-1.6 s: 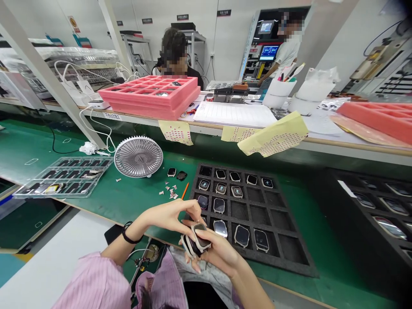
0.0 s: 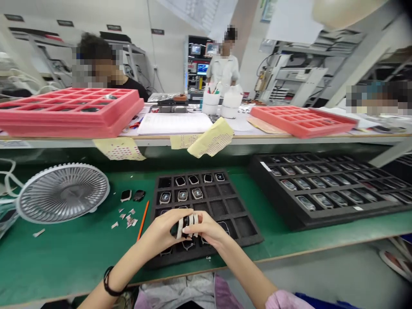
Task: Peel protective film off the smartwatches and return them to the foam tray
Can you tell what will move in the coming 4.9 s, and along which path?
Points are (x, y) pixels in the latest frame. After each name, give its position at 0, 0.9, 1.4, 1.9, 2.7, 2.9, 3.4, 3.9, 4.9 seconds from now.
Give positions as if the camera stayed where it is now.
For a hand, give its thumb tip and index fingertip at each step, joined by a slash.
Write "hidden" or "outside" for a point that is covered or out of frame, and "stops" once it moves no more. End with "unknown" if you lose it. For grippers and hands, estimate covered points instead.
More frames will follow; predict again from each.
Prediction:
stack of silver smartwatches: (187, 226) (205, 183) (206, 183) (207, 182) (206, 184) (207, 184) (206, 185) (204, 189) (231, 188)
left hand: (188, 233)/(191, 214) (181, 188)/(181, 182) (183, 189)/(183, 184) (183, 189)/(183, 184) (184, 192)/(186, 187) (184, 192)/(186, 186) (185, 193)/(187, 188) (183, 199)/(187, 193) (226, 205)/(225, 191)
right hand: (185, 231)/(183, 221) (199, 186)/(201, 183) (199, 185)/(202, 182) (198, 184)/(202, 181) (199, 186)/(201, 182) (198, 185)/(202, 183) (199, 186)/(201, 184) (198, 188)/(198, 185) (225, 186)/(223, 184)

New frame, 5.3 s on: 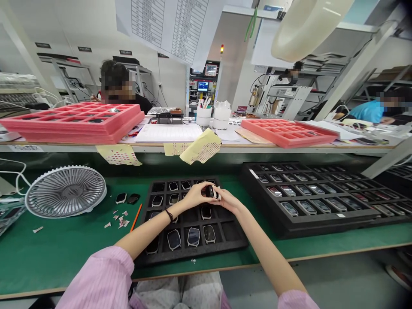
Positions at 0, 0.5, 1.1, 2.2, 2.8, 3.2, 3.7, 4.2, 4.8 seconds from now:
silver smartwatch with yellow battery: hidden hidden hidden (155, 205) (157, 219) (155, 218) (172, 224) (174, 226) (176, 231)
left hand: (214, 199)/(215, 185) (219, 208)/(217, 194) (208, 208)/(210, 204) (161, 211)/(163, 202) (154, 226)/(162, 217) (156, 224)/(162, 213) (171, 218)/(179, 214) (173, 225)/(184, 217) (175, 228)/(187, 217)
right hand: (213, 187)/(209, 191) (213, 190)/(210, 188) (213, 206)/(210, 195) (200, 241)/(194, 229) (200, 243)/(193, 233) (201, 245)/(194, 235) (180, 235)/(172, 223) (181, 234)/(173, 224) (183, 235)/(174, 226)

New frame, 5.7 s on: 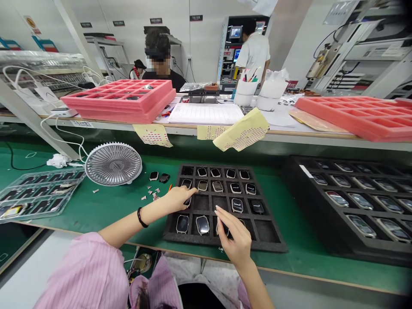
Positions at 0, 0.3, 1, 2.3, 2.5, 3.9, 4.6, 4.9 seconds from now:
silver smartwatch with yellow battery: (187, 200) (184, 196) (204, 205) (205, 210) (205, 211) (180, 224) (181, 222) (197, 220)
purple smartwatch: (187, 200) (187, 199) (199, 207) (202, 213) (202, 214) (185, 225) (185, 223) (202, 222)
silver smartwatch: (182, 224) (182, 224) hidden hidden hidden (187, 227) (187, 224) (205, 223)
left hand: (184, 205)/(196, 193) (186, 205)/(192, 193) (199, 203)/(206, 195) (202, 209)/(207, 202) (202, 208)/(205, 206) (181, 230)/(191, 221) (181, 229)/(187, 216) (200, 229)/(202, 216)
right hand: (221, 221)/(214, 212) (221, 220)/(214, 211) (211, 215)/(206, 203) (213, 219)/(202, 201) (214, 219)/(202, 201) (218, 216)/(219, 198) (233, 218)/(229, 207) (235, 219)/(230, 208)

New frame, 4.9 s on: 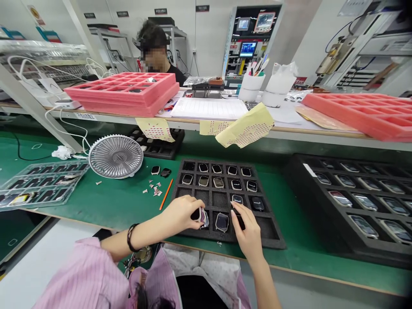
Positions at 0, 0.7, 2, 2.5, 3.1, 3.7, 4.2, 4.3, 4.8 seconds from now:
silver smartwatch with yellow battery: (196, 215) (210, 212) (203, 207) (199, 210) (194, 213) (189, 205) (190, 204) (189, 202) (192, 204)
purple smartwatch: (201, 216) (204, 213) (199, 206) (198, 209) (197, 213) (184, 209) (186, 209) (186, 208) (189, 211)
silver smartwatch: (204, 217) (200, 212) (195, 206) (197, 209) (199, 212) (181, 211) (183, 212) (184, 211) (187, 214)
silver smartwatch: (206, 222) (206, 222) (206, 222) (206, 222) (196, 211) (170, 211) (172, 213) (174, 212) (178, 215)
left hand: (199, 223)/(202, 210) (208, 211)/(213, 206) (206, 216)/(206, 203) (203, 226)/(211, 213) (199, 218)/(205, 206) (187, 198)/(191, 198) (189, 197)/(191, 199) (188, 196)/(191, 197) (191, 198)/(195, 199)
right hand: (234, 215)/(230, 204) (218, 220)/(214, 210) (226, 216)/(231, 201) (228, 219)/(224, 207) (201, 212)/(202, 195) (197, 212)/(187, 202) (197, 213)/(188, 200) (192, 216)/(189, 198) (195, 216)/(192, 199)

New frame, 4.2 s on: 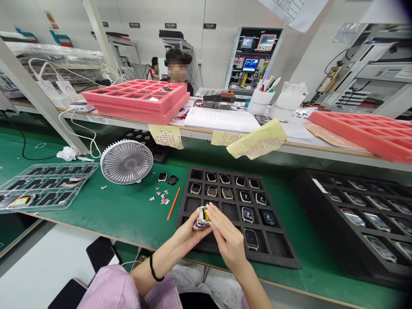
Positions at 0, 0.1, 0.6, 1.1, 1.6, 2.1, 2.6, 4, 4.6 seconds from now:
silver smartwatch with yellow battery: (205, 215) (204, 213) (207, 216) (208, 211) (209, 214) (209, 217) (209, 220) (208, 240) (204, 237)
purple smartwatch: (201, 221) (201, 219) (204, 222) (197, 212) (207, 215) (215, 218) (216, 220) (214, 239) (210, 236)
silver smartwatch: (198, 224) (198, 223) (202, 226) (202, 211) (207, 215) (212, 218) (212, 220) (211, 239) (206, 237)
silver smartwatch: (196, 226) (196, 225) (200, 228) (193, 213) (207, 217) (220, 220) (223, 220) (221, 238) (216, 234)
left hand: (202, 208)/(205, 209) (200, 206)/(205, 207) (203, 208)/(208, 210) (211, 220)/(207, 202) (202, 230)/(222, 211) (164, 197)/(164, 198) (180, 202)/(180, 203) (207, 250)/(205, 239) (168, 194)/(165, 198)
right hand: (214, 226)/(207, 212) (208, 228)/(207, 210) (210, 228)/(211, 211) (215, 225)/(216, 205) (201, 224)/(203, 205) (220, 209)/(212, 202) (220, 210)/(210, 202) (212, 230)/(201, 215) (210, 224)/(201, 211)

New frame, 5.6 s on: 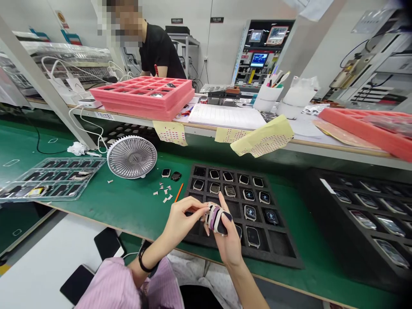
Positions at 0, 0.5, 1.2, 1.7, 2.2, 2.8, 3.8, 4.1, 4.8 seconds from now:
silver smartwatch with yellow battery: (210, 215) (211, 217) (215, 212) (216, 211) (215, 210) (221, 207) (230, 202) (229, 202) (221, 204)
purple smartwatch: (216, 219) (216, 220) (219, 218) (221, 215) (219, 215) (223, 213) (230, 209) (229, 209) (223, 211)
silver smartwatch: (212, 217) (213, 219) (217, 215) (218, 212) (217, 212) (222, 210) (230, 206) (229, 206) (221, 207)
silver smartwatch: (221, 222) (221, 225) (224, 224) (226, 220) (224, 220) (226, 221) (230, 219) (230, 219) (224, 218)
left hand: (210, 209)/(209, 212) (212, 210)/(212, 213) (212, 223)/(220, 208) (165, 199)/(165, 197) (192, 204)/(196, 199) (219, 208)/(220, 207) (219, 215)/(225, 204) (220, 224)/(226, 207) (168, 190)/(166, 186)
right hand: (221, 211)/(223, 192) (221, 214)/(227, 195) (224, 214)/(232, 199) (227, 209)/(233, 194) (226, 211)/(232, 194) (227, 213)/(235, 196) (232, 213)/(246, 197) (230, 213)/(244, 195) (225, 210)/(234, 195)

